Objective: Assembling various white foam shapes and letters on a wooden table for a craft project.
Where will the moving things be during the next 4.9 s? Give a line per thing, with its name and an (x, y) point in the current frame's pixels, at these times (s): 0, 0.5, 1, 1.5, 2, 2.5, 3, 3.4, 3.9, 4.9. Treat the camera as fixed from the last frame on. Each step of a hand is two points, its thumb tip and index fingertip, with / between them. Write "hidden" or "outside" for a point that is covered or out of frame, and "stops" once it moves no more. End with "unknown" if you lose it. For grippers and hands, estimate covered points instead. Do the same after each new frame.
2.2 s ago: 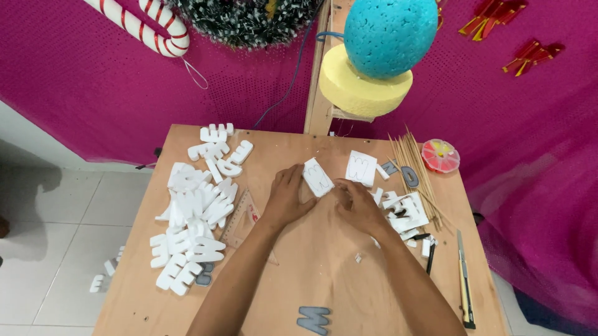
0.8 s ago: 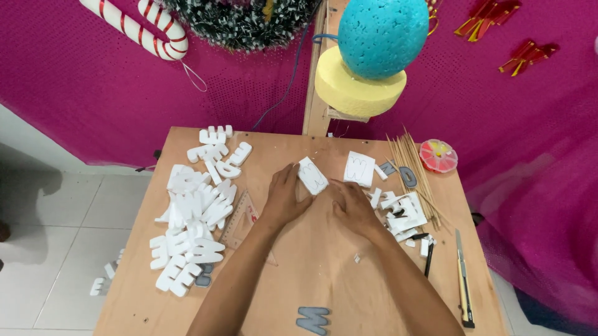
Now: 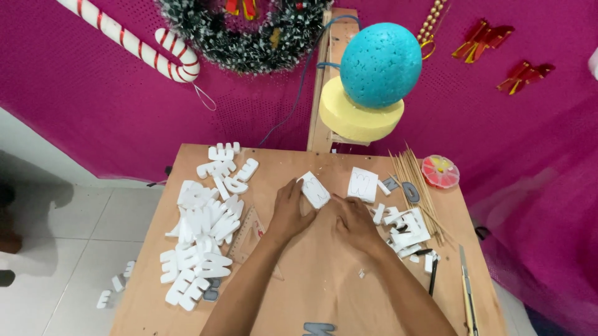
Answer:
white foam letter W: (315, 191) (309, 186) (291, 173) (290, 205) (326, 258) (328, 263) (321, 258) (332, 257) (447, 221) (315, 237)
white foam offcut frame: (310, 181) (303, 178) (283, 165) (283, 193) (320, 241) (323, 249) (311, 245) (291, 231) (360, 250) (410, 263)
left hand: (316, 212)/(302, 179) (309, 204)/(296, 176) (292, 190)/(275, 166) (288, 222)/(274, 194) (321, 284)/(315, 245) (317, 274)/(311, 233) (308, 255)/(305, 236) (278, 237)/(275, 223) (350, 255)/(346, 239) (308, 251)/(316, 224)
right hand: (340, 220)/(333, 195) (339, 221)/(336, 195) (343, 215)/(343, 188) (348, 216)/(347, 191) (327, 252)/(336, 228) (328, 264)/(327, 247) (328, 274)/(326, 246) (344, 266)/(337, 243) (447, 235)/(445, 221) (337, 248)/(340, 228)

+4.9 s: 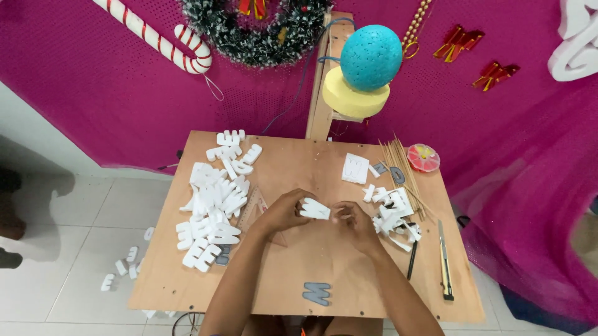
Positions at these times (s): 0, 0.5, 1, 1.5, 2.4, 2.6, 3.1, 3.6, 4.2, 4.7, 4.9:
white foam letter W: (315, 209) (298, 191) (302, 178) (304, 176) (309, 182) (311, 181) (312, 182) (312, 184) stops
left hand: (308, 221)/(316, 198) (297, 201)/(292, 175) (303, 189)/(294, 168) (310, 195)/(300, 169) (310, 197)/(305, 171) (310, 196)/(307, 170) (312, 196)/(309, 171) (313, 200)/(310, 173) stops
right hand: (334, 218)/(336, 203) (341, 232)/(339, 222) (336, 199)/(339, 185) (337, 193)/(338, 180) stops

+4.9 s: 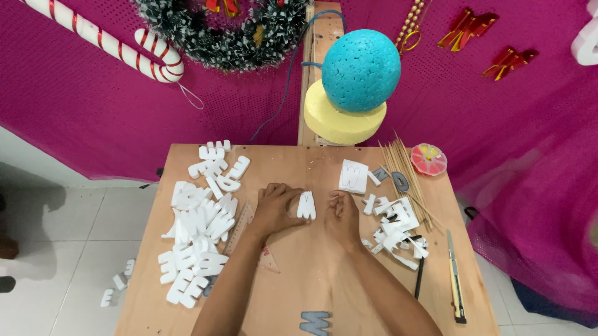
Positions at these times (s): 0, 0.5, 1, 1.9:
white foam letter W: (306, 205) (306, 206) (305, 208) (279, 203)
left hand: (307, 225)/(304, 192) (306, 225)/(304, 194) (304, 227)/(304, 195) (275, 219)/(280, 189)

